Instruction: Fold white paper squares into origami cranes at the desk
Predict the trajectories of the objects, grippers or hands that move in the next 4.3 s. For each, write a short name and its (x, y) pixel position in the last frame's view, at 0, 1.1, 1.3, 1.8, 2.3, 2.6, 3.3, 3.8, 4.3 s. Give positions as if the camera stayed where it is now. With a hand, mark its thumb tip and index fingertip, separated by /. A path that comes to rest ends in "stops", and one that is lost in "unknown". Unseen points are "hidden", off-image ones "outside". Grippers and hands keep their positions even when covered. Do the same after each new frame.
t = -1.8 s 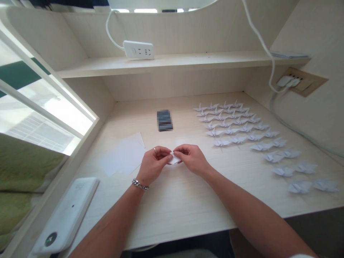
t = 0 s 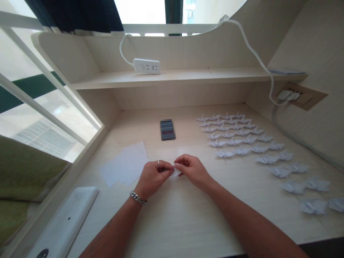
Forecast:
partly folded white origami paper: (175, 171) (174, 172) (174, 172) (175, 172) (175, 173) (174, 172) (175, 172) (175, 162) (175, 165)
right hand: (174, 165)/(175, 164) (175, 168)/(175, 162) (177, 169)/(176, 163) (179, 168)/(178, 162) (180, 171)/(177, 166) (178, 170)/(177, 165) (177, 170)/(176, 164) (180, 160)/(180, 156) (178, 163)/(178, 158)

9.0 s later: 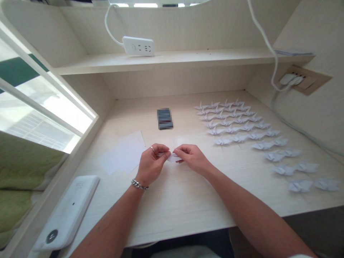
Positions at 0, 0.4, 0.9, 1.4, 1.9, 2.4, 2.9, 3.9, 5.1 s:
partly folded white origami paper: (173, 157) (172, 159) (173, 158) (172, 159) (173, 159) (174, 164) (174, 159) (173, 154) (172, 154)
left hand: (171, 154)/(168, 151) (172, 154)/(169, 152) (173, 154)/(172, 150) (172, 154)/(169, 151) (172, 156)/(172, 154) (170, 162)/(171, 166) (173, 157)/(172, 160) (173, 153)/(172, 153) (172, 155)/(171, 152)
right hand: (173, 151)/(173, 156) (173, 156)/(173, 157) (175, 154)/(175, 158) (177, 157)/(174, 159) (175, 155)/(175, 158) (177, 159)/(177, 162) (178, 155)/(177, 158) (174, 152)/(173, 148) (173, 154)/(172, 151)

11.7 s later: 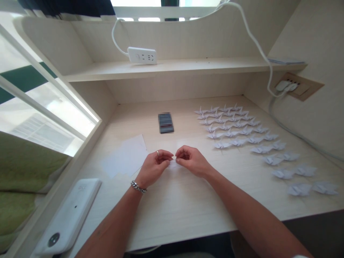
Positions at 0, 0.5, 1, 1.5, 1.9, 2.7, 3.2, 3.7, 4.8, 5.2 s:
partly folded white origami paper: (173, 163) (173, 162) (175, 159) (171, 152) (173, 155) (170, 159) (171, 160) stops
left hand: (172, 162)/(173, 157) (171, 160)/(171, 157) (171, 159)/(169, 155) (170, 154)/(171, 152) (172, 157)/(174, 153) (174, 158)/(174, 155) stops
right hand: (177, 160)/(176, 158) (180, 159)/(177, 155) (183, 155)/(178, 151) (172, 155)/(169, 151) (175, 151)/(175, 152) (173, 155)/(173, 157) (173, 159)/(173, 157) (174, 159)/(173, 158) stops

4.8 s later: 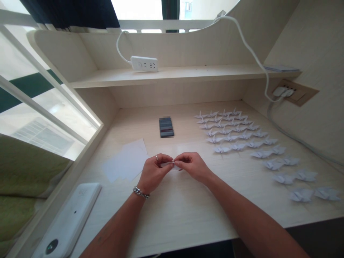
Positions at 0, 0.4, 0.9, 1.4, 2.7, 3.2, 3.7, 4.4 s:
left hand: (174, 164)/(173, 161) (175, 165)/(173, 163) (175, 165)/(174, 162) (175, 162)/(173, 160) (173, 162)/(170, 160) (173, 161)/(169, 159) (174, 168)/(176, 172) (174, 165)/(174, 168)
right hand: (174, 163)/(173, 163) (174, 164)/(174, 164) (174, 164)/(174, 164) (175, 163)/(173, 162) (176, 165)/(174, 166) (178, 163)/(177, 164) (179, 167)/(177, 170) (179, 164)/(178, 167)

